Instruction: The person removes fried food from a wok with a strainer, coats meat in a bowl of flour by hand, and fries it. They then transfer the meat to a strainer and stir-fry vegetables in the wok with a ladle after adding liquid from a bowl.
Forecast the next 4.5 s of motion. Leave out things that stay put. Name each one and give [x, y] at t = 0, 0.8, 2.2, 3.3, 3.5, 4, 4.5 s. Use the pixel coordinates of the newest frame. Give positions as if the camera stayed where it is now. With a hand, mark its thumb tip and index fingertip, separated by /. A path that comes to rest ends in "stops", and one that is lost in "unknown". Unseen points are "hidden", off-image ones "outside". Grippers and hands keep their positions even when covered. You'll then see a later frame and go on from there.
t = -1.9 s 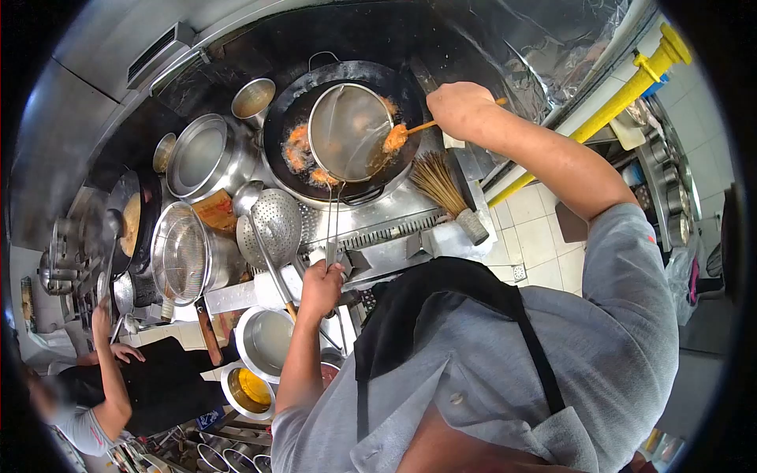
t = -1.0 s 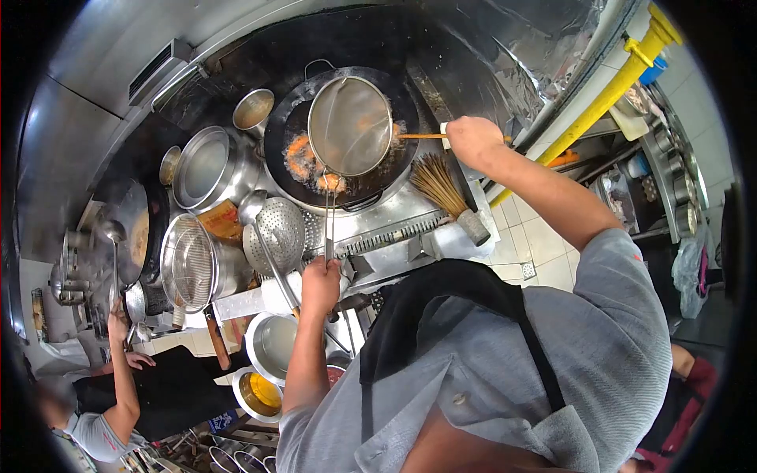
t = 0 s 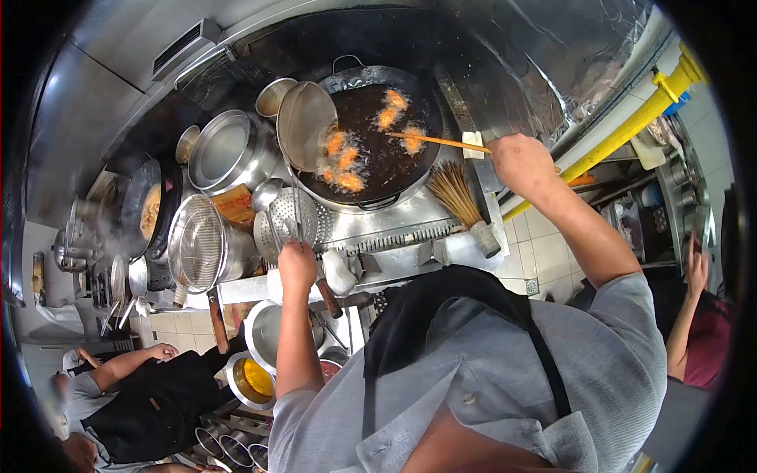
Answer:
fine mesh strainer with metal handle: [306, 130] [342, 150] [350, 132] [375, 129] [376, 128] [370, 136] [355, 133]
long wooden chopsticks: [447, 142] [440, 155] [449, 134] [460, 117] [447, 109] [406, 97] [440, 123]
batch of golden fried pieces: [364, 144] [371, 156] [371, 159] [378, 150] [373, 155] [366, 163] [356, 165]
left hand: [304, 239]/[302, 247] [328, 259]/[332, 264] [322, 254]/[319, 263] [343, 246]/[345, 255] [342, 248]/[339, 259] [339, 251]/[333, 263] [333, 248]/[332, 256]
right hand: [505, 155]/[502, 155] [488, 155]/[486, 155] [471, 127]/[471, 129] [476, 110]/[474, 113] [455, 99]/[455, 100] [396, 105]/[398, 105] [468, 112]/[469, 113]

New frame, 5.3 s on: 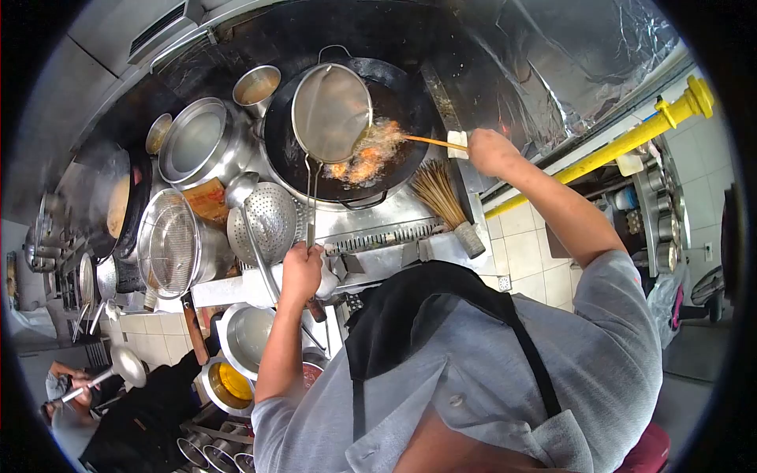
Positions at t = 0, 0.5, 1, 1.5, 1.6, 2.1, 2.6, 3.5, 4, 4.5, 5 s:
fine mesh strainer with metal handle: [331, 116] [371, 107] [318, 109] [303, 120] [309, 126] [334, 130] [318, 100] [355, 133] stops
long wooden chopsticks: [447, 143] [466, 142] [495, 143] [449, 145] [445, 143] [437, 134] [435, 124] [357, 293] outside outside outside
batch of golden fried pieces: [367, 157] [385, 140] [385, 140] [385, 140] [375, 137] [374, 149] [333, 157] stops
left hand: [317, 247]/[314, 257] [337, 237]/[331, 246] [299, 249]/[292, 260] [299, 237]/[296, 243] [306, 241]/[310, 249] [319, 244]/[323, 249] [303, 241]/[298, 253] [401, 266]/[385, 258] [417, 427]/[414, 419] outside outside
right hand: [477, 147]/[475, 146] [505, 159]/[504, 160] [537, 170]/[536, 173] [500, 164]/[499, 167] [497, 159]/[497, 162] [487, 139]/[483, 139] [494, 147]/[492, 145] [441, 273]/[421, 263] [407, 461]/[398, 460] outside [408, 408]/[399, 396]

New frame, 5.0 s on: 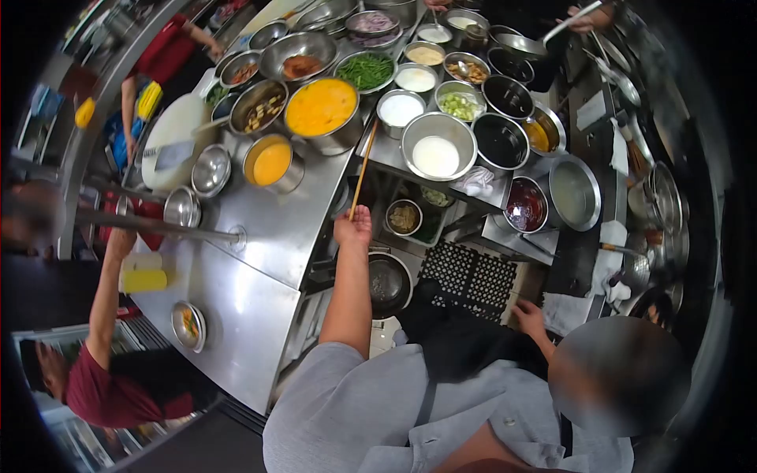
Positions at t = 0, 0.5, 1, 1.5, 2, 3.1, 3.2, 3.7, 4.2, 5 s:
fine mesh strainer with metal handle: [644, 351] [644, 351] [644, 351] [655, 373] [644, 378] [647, 333] [648, 334] [677, 311] [682, 220] [692, 227]
long wooden chopsticks: [363, 171] [376, 149] [376, 149] hidden hidden hidden hidden hidden hidden hidden
wire basket strainer with wooden handle: [667, 203] [667, 203] [667, 203] [667, 203] [667, 203] [667, 203] [667, 203] [674, 196] [671, 183] [675, 184]
batch of golden fried pieces: [647, 335] [647, 335] [647, 335] [647, 335] [647, 335] [656, 329] [658, 330] [688, 305] [681, 211] [664, 210]
left hand: [341, 210]/[350, 208] [393, 200]/[411, 216] [622, 261]/[619, 261] [686, 224]/[683, 219] [678, 210]/[676, 207] [661, 178]/[649, 171] [663, 186]/[650, 190] [661, 203]/[660, 203] [654, 204]/[657, 195] [658, 207]/[660, 204]
right hand: [512, 307]/[518, 301] [555, 350]/[550, 351] [635, 368]/[628, 371] [631, 409]/[627, 407] [635, 400]/[633, 399] [624, 388]/[622, 383] [624, 390]/[623, 385] [659, 366]/[658, 365] [681, 273]/[679, 273] [679, 271]/[676, 271]

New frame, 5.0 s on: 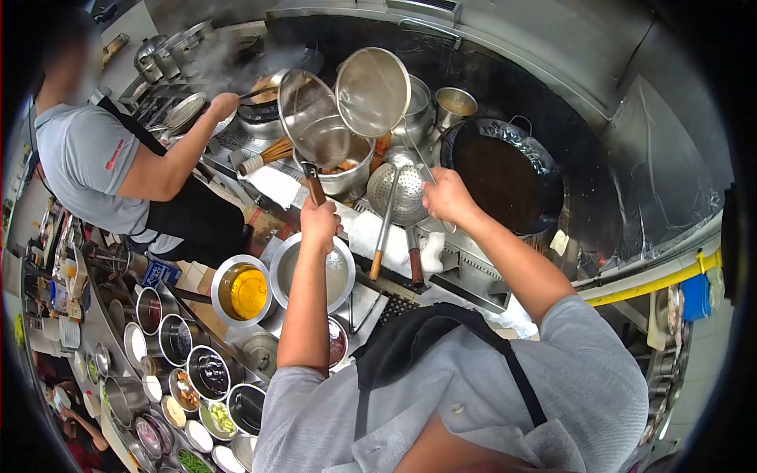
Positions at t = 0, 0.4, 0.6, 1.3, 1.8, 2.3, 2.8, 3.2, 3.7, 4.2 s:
fine mesh strainer with metal handle: [374, 95] [349, 134] [348, 134] [341, 132] [341, 132] [341, 132] [341, 132] [339, 131] [350, 114] [352, 131]
wire basket strainer with wooden handle: [312, 119] [325, 144] stops
long steel ladle: [390, 203] [390, 203] [391, 202] [506, 157] [526, 203] [525, 196] [446, 137] [392, 148] [490, 145] [531, 205]
left hand: [330, 203]/[326, 198] [324, 183]/[346, 190] [305, 190]/[340, 198] [284, 248]/[292, 248] [285, 266]/[271, 262] [296, 252]/[283, 252] [302, 222]/[312, 225] [337, 207]/[332, 203] [311, 187]/[316, 186] [320, 211]/[323, 216]
right hand: [426, 184]/[426, 186] [367, 213]/[360, 227] [375, 246]/[379, 261] [516, 230]/[515, 228] [548, 231]/[546, 234] [562, 217]/[552, 222] [500, 150]/[482, 161] [410, 173]/[411, 178] [509, 199]/[506, 191] [545, 232]/[546, 237]

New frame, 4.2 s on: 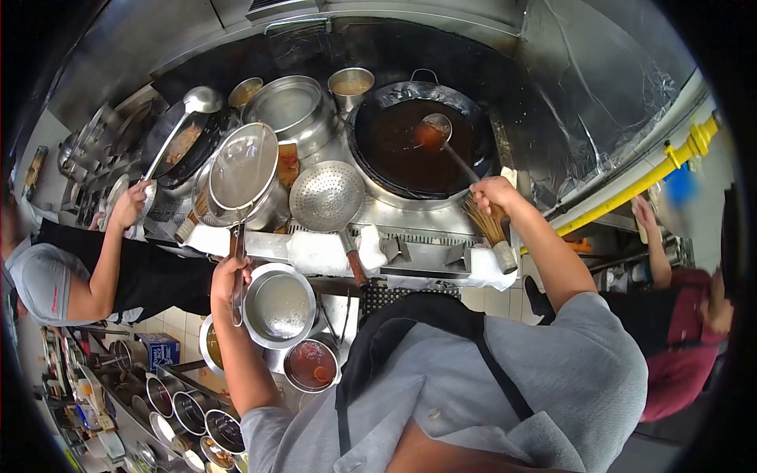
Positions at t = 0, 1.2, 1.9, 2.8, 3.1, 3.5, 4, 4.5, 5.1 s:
fine mesh strainer with metal handle: [244, 168] [218, 189] [211, 161] [235, 177] stops
long steel ladle: [457, 158] [302, 144] [411, 123] [401, 134] [326, 137] [277, 140] [325, 197] [329, 198] [316, 210]
left hand: [242, 259]/[247, 261] [218, 278]/[240, 270] [217, 242]/[226, 239] [235, 257]/[242, 254] [213, 255]/[235, 251] [307, 278]/[331, 288] [305, 280]/[317, 284] [322, 355]/[324, 349] outside
right hand: [476, 185]/[479, 189] [327, 141]/[312, 162] [438, 176]/[437, 162] [450, 149]/[431, 160] [365, 140]/[341, 160] [308, 198]/[308, 174] [325, 241]/[334, 238] [325, 245]/[326, 247] [321, 275]/[319, 255]

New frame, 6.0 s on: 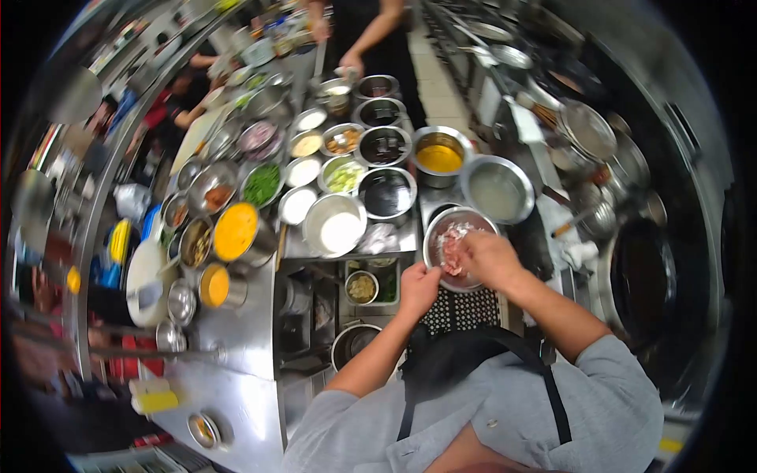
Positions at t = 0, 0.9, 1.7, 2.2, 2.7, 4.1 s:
steel bowl of raw meat and flour: [460, 248] [616, 247] [617, 246] [633, 252] [627, 251] [640, 267]
left hand: [438, 270]/[442, 273] [613, 244]/[613, 246] [610, 239]/[611, 242] [623, 244]/[626, 247] [617, 244]/[618, 247] [629, 259]/[632, 262]
right hand: [462, 256]/[465, 249] [665, 258]/[666, 254] [642, 267]/[641, 267] [663, 252]/[664, 250] [642, 257]/[643, 257] [653, 263]/[653, 262]

